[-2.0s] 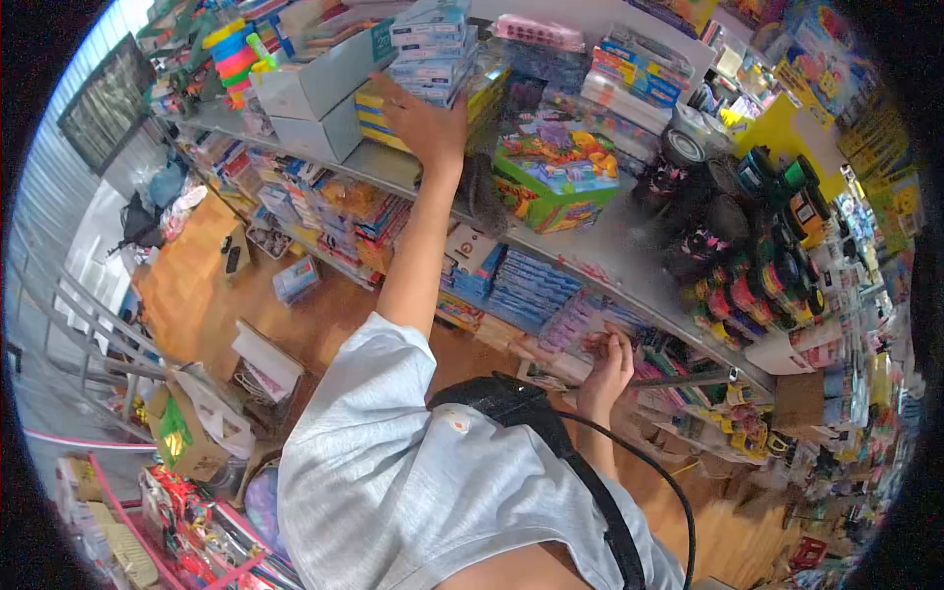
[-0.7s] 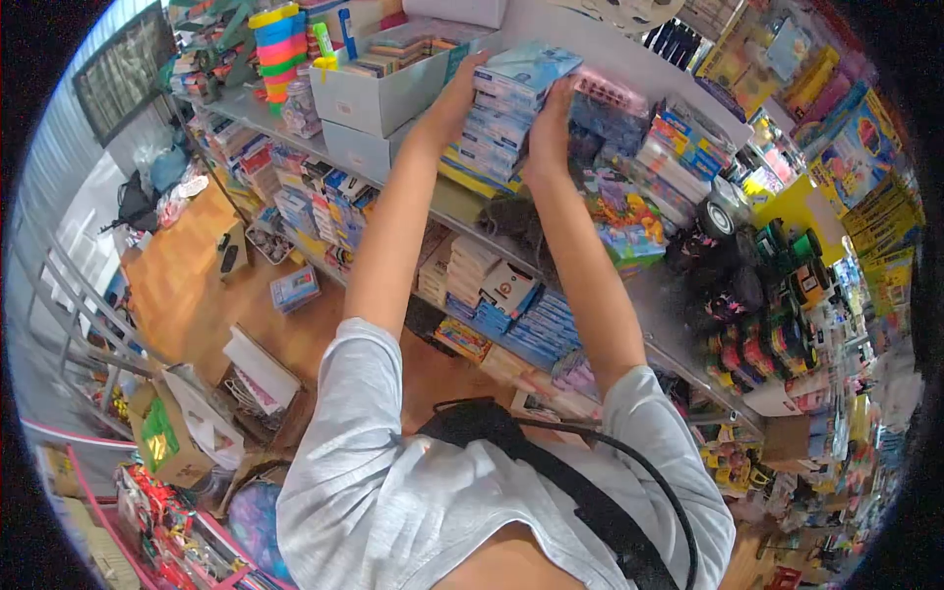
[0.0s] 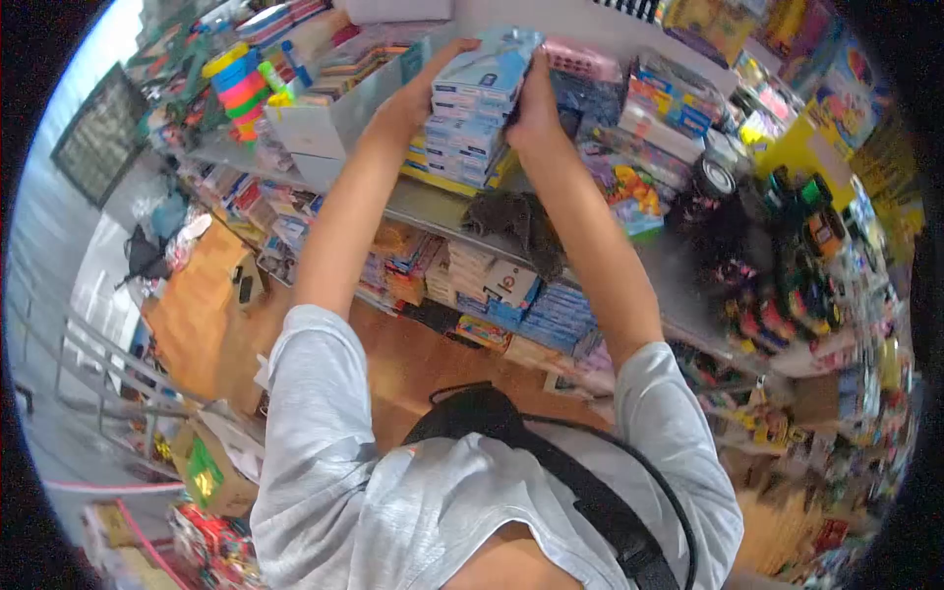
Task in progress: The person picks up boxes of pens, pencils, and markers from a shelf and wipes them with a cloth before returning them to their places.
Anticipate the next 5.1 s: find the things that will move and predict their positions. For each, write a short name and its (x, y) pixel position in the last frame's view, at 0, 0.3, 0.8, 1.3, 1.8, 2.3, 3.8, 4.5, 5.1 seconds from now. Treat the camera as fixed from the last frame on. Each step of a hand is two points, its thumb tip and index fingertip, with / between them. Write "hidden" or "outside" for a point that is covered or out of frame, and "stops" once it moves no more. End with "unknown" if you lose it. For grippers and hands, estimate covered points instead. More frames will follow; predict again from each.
stack of light blue pen boxes: (475, 106) (546, 105) (644, 158) (636, 156) (627, 156) (626, 159) (663, 469) (644, 387) (649, 371)
left hand: (471, 45)/(498, 65) (526, 54)/(553, 76) (625, 158)/(625, 86) (612, 176)/(607, 90) (621, 119)/(613, 90) (617, 138)/(607, 94) (687, 472)/(696, 454) (660, 383)/(643, 378) (679, 377)/(660, 367)
right hand: (539, 47)/(497, 44) (614, 74)/(567, 58) (688, 166)/(679, 129) (693, 183)/(703, 118) (688, 148)/(648, 123) (683, 156)/(654, 131) (667, 509)/(674, 478) (657, 413)/(653, 386) (645, 391)/(638, 364)

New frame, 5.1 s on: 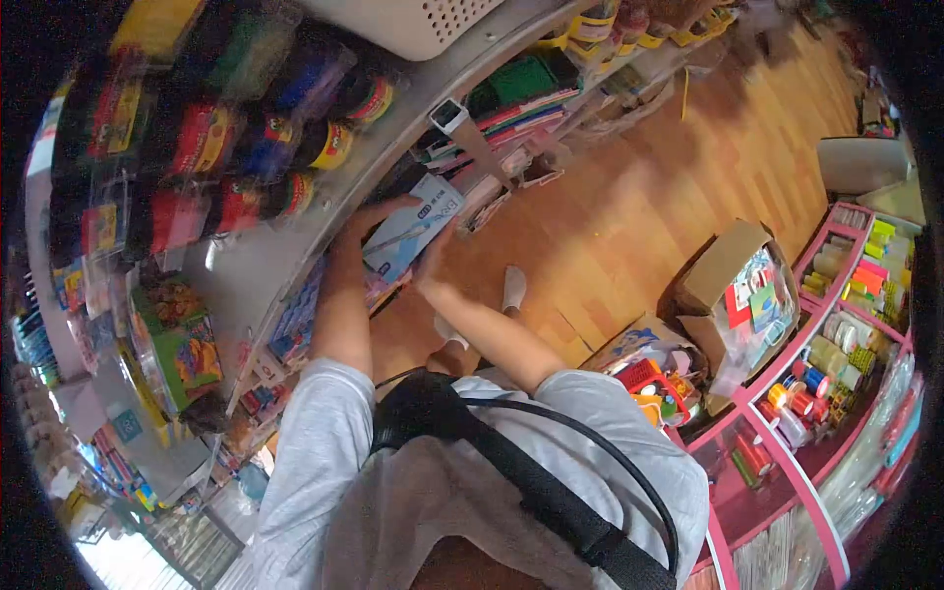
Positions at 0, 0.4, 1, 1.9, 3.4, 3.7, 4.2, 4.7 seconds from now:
stack of light blue pen boxes: (413, 229) (410, 233) (407, 217) (424, 198) (402, 212) stops
left hand: (429, 202)/(417, 205) (418, 200)/(414, 215) (416, 189)/(401, 175) (402, 211)/(394, 188) (429, 510)/(433, 484) (426, 525)/(434, 507) (428, 516)/(439, 494) (405, 537)/(413, 516)
right hand: (457, 220)/(423, 205) (459, 220)/(426, 211) (445, 206)/(415, 196) (447, 190)/(417, 183) outside outside outside outside

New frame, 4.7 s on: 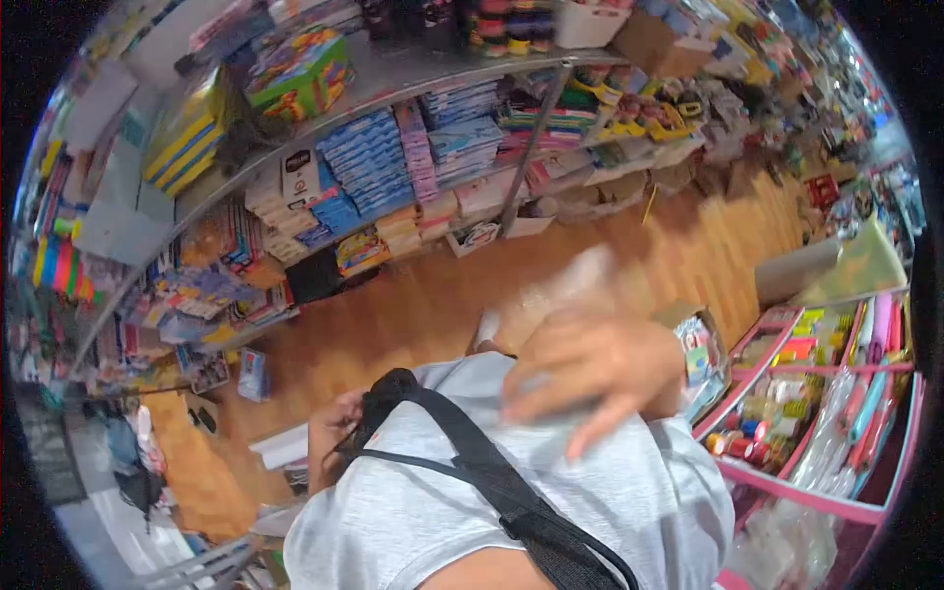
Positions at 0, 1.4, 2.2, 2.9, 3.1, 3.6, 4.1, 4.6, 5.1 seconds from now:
green and black pencil box: (534, 106) (534, 106) (534, 106) (547, 98) (554, 95) (619, 129) (478, 60) (399, 49) (417, 46)
purple and black pencil box: hidden hidden hidden hidden hidden (623, 134) (480, 63) (401, 54) (424, 50)
red and white pencil box: hidden hidden hidden hidden hidden (623, 140) (475, 72) (416, 69) (429, 64)
left hand: (348, 414)/(368, 389) (544, 158)/(531, 160) (524, 159)/(511, 161) (523, 161)/(511, 161) (522, 162)/(511, 162) (548, 159)/(539, 158) (498, 103)/(495, 95) (296, 131)/(263, 137) (317, 108)/(312, 114)
right hand: (573, 456)/(521, 416) (531, 103)/(524, 76) (542, 96)/(532, 74) (562, 111)/(549, 79) (572, 108)/(562, 75) (639, 146)/(630, 130) (493, 80)/(496, 54) (406, 71)/(427, 43) (416, 59)/(432, 27)

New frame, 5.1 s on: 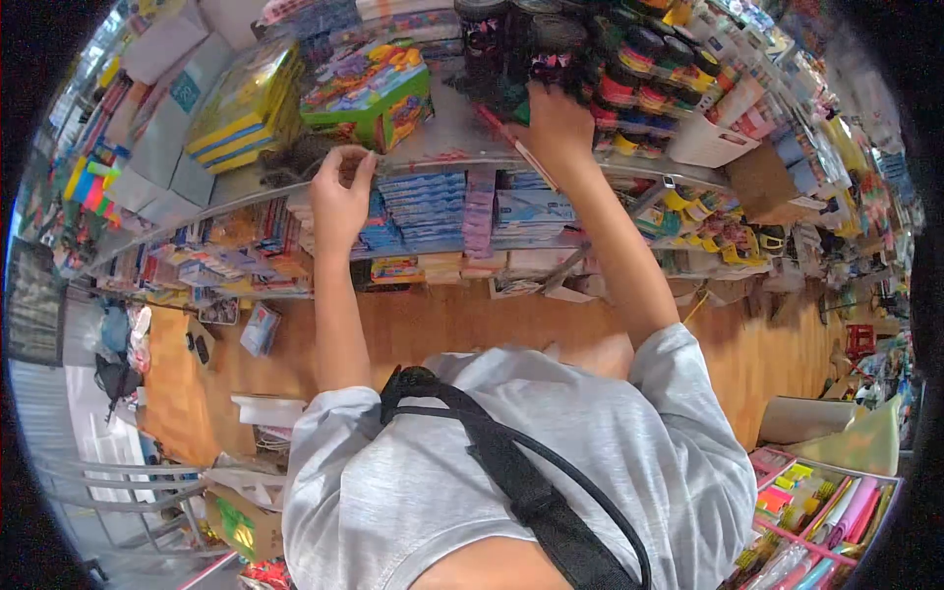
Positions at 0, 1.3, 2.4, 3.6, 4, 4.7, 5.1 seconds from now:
green and black pencil box: (513, 106) (341, 247) (375, 258) (413, 219) (483, 245) (499, 272) (514, 225)
purple and black pencil box: (516, 124) (536, 131) stops
dark gray cloth: (302, 159) (348, 249) (443, 264) (461, 271) (494, 210) (525, 249) (540, 198)
left hand: (372, 158)/(366, 160) (321, 210)/(323, 203) (315, 213)/(369, 197) (409, 212)/(412, 205) (479, 229)/(474, 199) (519, 296)/(505, 241) (508, 282)/(477, 204)
right hand: (505, 126)/(536, 92) (371, 254)/(367, 193) (453, 302)/(429, 270) (448, 289)/(450, 238) (489, 194)/(489, 158) (538, 190)/(540, 158) (515, 209)/(566, 151)

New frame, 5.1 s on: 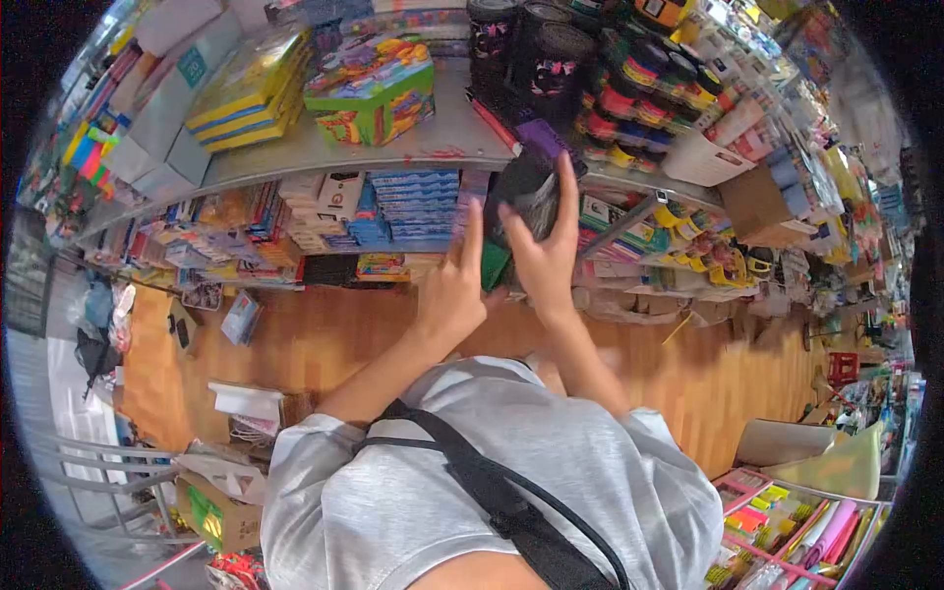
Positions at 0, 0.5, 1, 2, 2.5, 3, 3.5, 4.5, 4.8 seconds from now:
green and black pencil box: (506, 224) (493, 219) (349, 61) (360, 77) stops
purple and black pencil box: (534, 133) (534, 133) (534, 133) (572, 167) (651, 298) (721, 288) (728, 306) (578, 226) (317, 87)
dark gray cloth: (534, 199) (477, 213) (605, 219) (645, 252) (682, 286) (748, 275) (738, 321) (658, 311) (599, 284)
left hand: (495, 282)/(471, 200) (483, 272)/(456, 216) (365, 81)/(327, 72) (580, 200)/(562, 164) (650, 332)/(651, 290) (697, 339)/(721, 316) (715, 316)/(715, 301) (584, 202)/(567, 197) (343, 16)/(317, 36)
right hand: (509, 208)/(564, 155) (466, 250)/(457, 201) (633, 202)/(645, 186) (675, 252)/(662, 228) (671, 271)/(704, 215) (759, 251)/(756, 245) (764, 292)/(742, 275) (637, 326)/(634, 299) (582, 278)/(582, 263)

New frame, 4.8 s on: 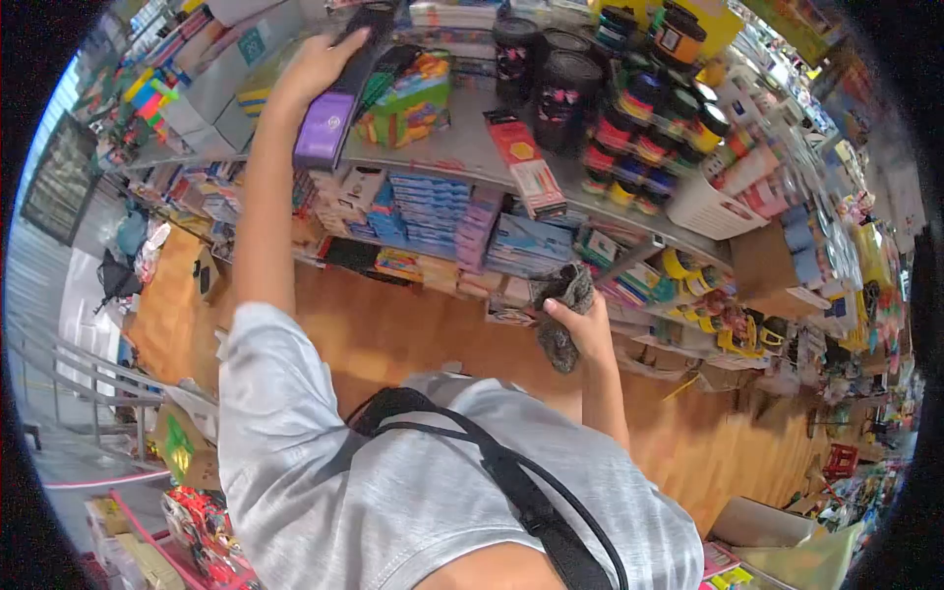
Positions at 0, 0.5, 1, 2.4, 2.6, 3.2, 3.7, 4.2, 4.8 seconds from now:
purple and black pencil box: (342, 88) (376, 80) stops
red and white pencil box: (524, 162) (524, 162) (519, 150) (660, 364) (668, 363) (635, 326) (578, 305) (364, 59) (380, 58)
dark gray cloth: (563, 313) (562, 324) (558, 325) (679, 376) (694, 365) (658, 328) (613, 280) (589, 259) (571, 332)
left hand: (365, 31)/(348, 43) (401, 41)/(375, 38) (577, 205)/(529, 126) (620, 411)/(642, 355) (626, 409)/(641, 360) (616, 358)/(609, 325) (562, 304)/(563, 303) (332, 109)/(324, 93) (380, 72)/(362, 65)
right hand: (545, 303)/(552, 289) (563, 305)/(567, 298) (603, 307)/(573, 289) (698, 331)/(689, 325) (718, 326)/(708, 320) (688, 304)/(666, 297) (605, 265)/(609, 246) (620, 232)/(624, 219) (628, 306)/(612, 296)

